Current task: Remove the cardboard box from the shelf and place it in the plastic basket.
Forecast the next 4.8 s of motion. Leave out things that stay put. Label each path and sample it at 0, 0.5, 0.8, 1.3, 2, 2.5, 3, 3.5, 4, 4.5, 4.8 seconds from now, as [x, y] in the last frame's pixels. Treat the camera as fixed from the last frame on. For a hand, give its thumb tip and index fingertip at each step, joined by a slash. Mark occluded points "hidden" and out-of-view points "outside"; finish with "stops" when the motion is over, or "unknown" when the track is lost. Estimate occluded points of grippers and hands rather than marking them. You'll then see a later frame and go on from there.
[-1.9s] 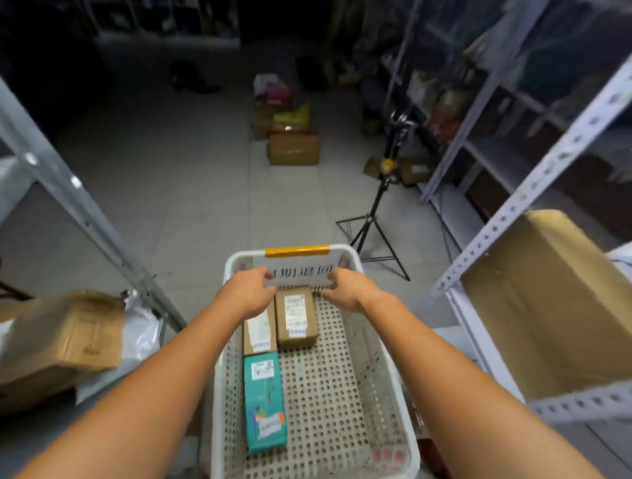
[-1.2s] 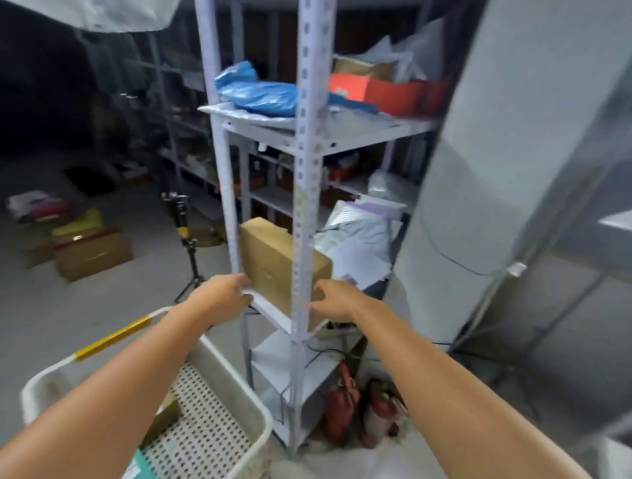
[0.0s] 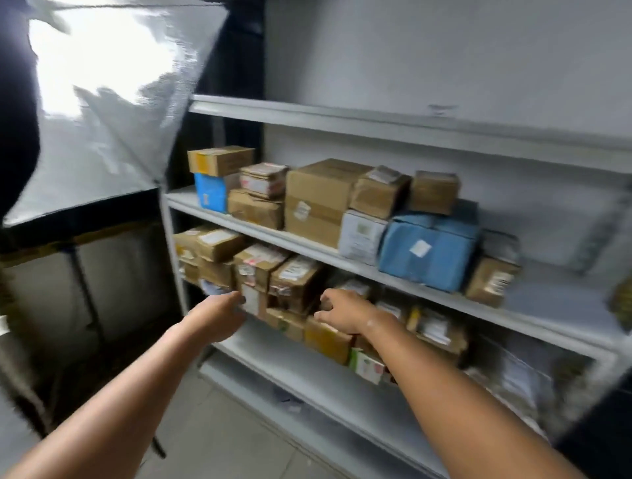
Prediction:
narrow taped cardboard box with red-marked label: [494, 270] [494, 270] [494, 270] [497, 266] [508, 278] [505, 292] [504, 295] [486, 324] [413, 324] [283, 302] [209, 324]
left hand: [246, 314]/[242, 301] [433, 306]/[426, 293] [482, 294]/[473, 274] [497, 280]/[481, 255] [516, 291]/[505, 266] [510, 292]/[496, 276] [510, 299]/[502, 278] [493, 327]/[485, 302] [418, 329]/[407, 304] [281, 305]/[266, 287] [209, 324]/[186, 311]
right hand: [314, 314]/[320, 302] [508, 300]/[509, 298] [543, 275]/[544, 274] [523, 255]/[521, 257] [535, 273]/[528, 268] [525, 302]/[531, 287] [526, 295]/[534, 280] [511, 327]/[518, 308] [434, 328]/[442, 305] [293, 302]/[296, 282] [220, 319]/[217, 296]

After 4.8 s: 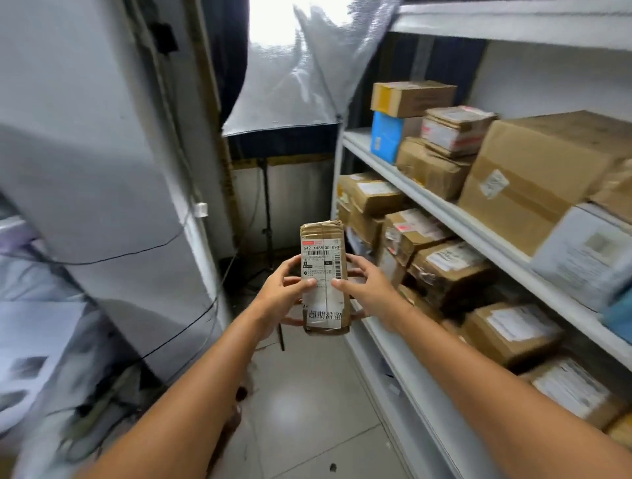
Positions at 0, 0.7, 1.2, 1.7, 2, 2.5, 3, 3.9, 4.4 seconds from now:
narrow taped cardboard box with red-marked label: [324, 278] [183, 415] outside outside outside outside outside outside outside
left hand: [318, 280]/[305, 256] [178, 427]/[136, 426] outside outside outside outside outside outside outside
right hand: [332, 280]/[340, 254] [194, 410]/[179, 378] outside outside outside outside outside outside outside

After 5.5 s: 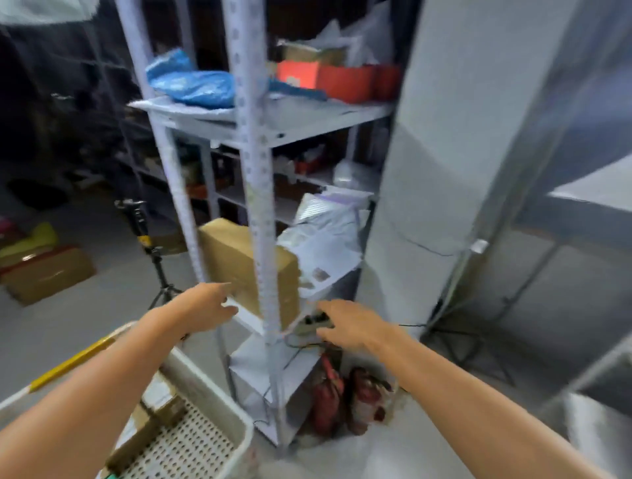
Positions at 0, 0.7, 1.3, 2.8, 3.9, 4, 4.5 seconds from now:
left hand: [234, 308]/[235, 295] [568, 282]/[571, 275] outside unknown
right hand: [318, 328]/[318, 308] outside outside unknown

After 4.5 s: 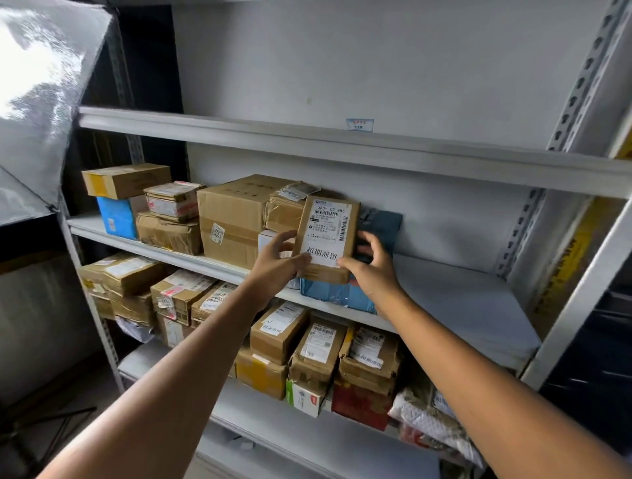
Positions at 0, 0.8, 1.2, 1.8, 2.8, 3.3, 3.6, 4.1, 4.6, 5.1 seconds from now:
small cardboard box with white label: [326, 238] [138, 275] outside hidden hidden hidden hidden hidden hidden hidden
left hand: [308, 259]/[301, 236] [125, 295]/[108, 277] outside unknown
right hand: [337, 258]/[354, 232] [157, 292]/[173, 260] [0, 346]/[9, 310] outside unknown

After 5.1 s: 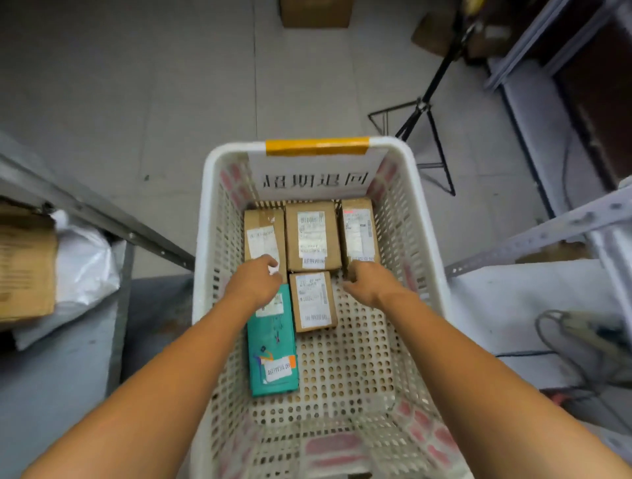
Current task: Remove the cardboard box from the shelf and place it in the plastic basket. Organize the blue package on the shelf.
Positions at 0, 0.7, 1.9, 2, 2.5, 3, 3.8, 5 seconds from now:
left hand: [279, 269]/[275, 260] [523, 52]/[471, 18] unknown
right hand: [347, 281]/[350, 276] outside unknown

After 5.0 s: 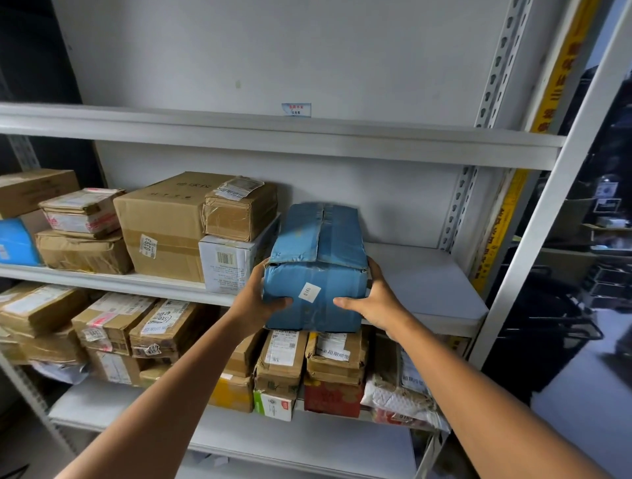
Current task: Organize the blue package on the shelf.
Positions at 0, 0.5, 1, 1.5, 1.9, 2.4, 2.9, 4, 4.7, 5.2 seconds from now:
large blue cardboard package: [316, 270] [333, 263] [352, 264] [365, 262] [373, 250] [366, 247] [344, 244] [320, 244] [334, 246] [378, 257]
left hand: [291, 304]/[279, 264] [306, 279]/[293, 243] [323, 285]/[305, 242] [341, 287]/[324, 234] [349, 272]/[329, 222] [342, 269]/[321, 215] [314, 267]/[299, 225] [286, 267]/[281, 228] [308, 265]/[300, 228] [354, 275]/[342, 238]
right hand: [335, 303]/[358, 258] [358, 276]/[382, 248] [379, 282]/[403, 252] [395, 285]/[415, 255] [408, 276]/[423, 245] [401, 269]/[418, 237] [375, 272]/[398, 234] [347, 277]/[378, 235] [367, 273]/[392, 238] [407, 284]/[432, 252]

